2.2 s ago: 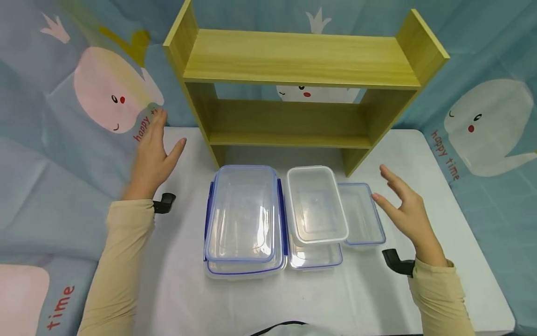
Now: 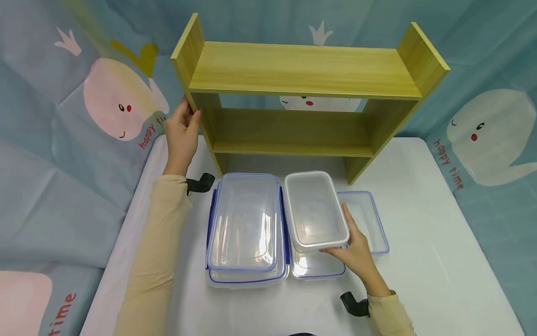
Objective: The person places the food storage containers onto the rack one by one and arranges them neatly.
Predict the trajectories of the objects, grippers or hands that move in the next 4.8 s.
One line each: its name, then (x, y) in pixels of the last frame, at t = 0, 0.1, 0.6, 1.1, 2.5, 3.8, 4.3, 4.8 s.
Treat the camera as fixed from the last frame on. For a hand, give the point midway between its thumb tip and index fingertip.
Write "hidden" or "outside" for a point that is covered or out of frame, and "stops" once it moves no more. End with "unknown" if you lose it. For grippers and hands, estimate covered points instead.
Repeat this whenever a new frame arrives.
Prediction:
clear container with white lid: (315, 211) (316, 211) (316, 208) (318, 204) (322, 135) (290, 62) (288, 60) (280, 55)
right hand: (329, 228) (329, 228) (329, 225) (333, 223) (345, 165) (312, 67) (314, 86) (301, 83)

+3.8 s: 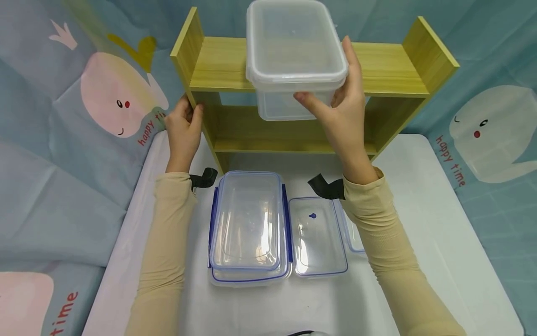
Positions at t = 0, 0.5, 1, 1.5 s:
clear container with white lid: (295, 58) (293, 56) (284, 51) (269, 46)
right hand: (318, 64) (320, 84) (306, 80) (291, 72)

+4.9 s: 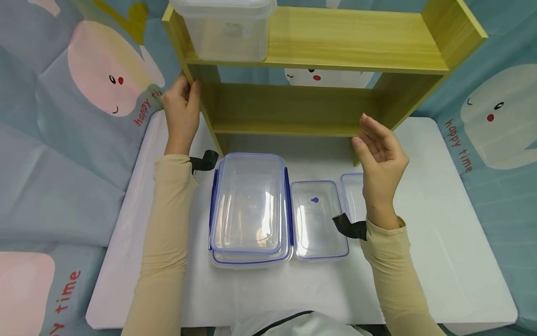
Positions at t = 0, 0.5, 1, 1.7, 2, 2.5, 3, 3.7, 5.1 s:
deep clear container with light-blue-rimmed lid: (354, 200) (354, 200) (354, 200) (354, 200) (354, 200) (371, 201) (370, 202) (371, 202) (375, 195)
right hand: (357, 129) (368, 153) (375, 179) (384, 197) (384, 210) (379, 215) (378, 216) (374, 223) (376, 217)

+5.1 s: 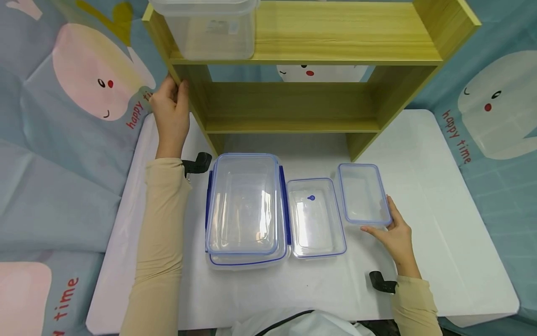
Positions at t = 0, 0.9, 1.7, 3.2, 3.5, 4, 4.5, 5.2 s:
deep clear container with light-blue-rimmed lid: (364, 195) (366, 185) (330, 189) (333, 179) (337, 168) (348, 148) (366, 121) (374, 74)
right hand: (374, 213) (378, 207) (343, 211) (344, 202) (350, 193) (367, 180) (384, 158) (397, 118)

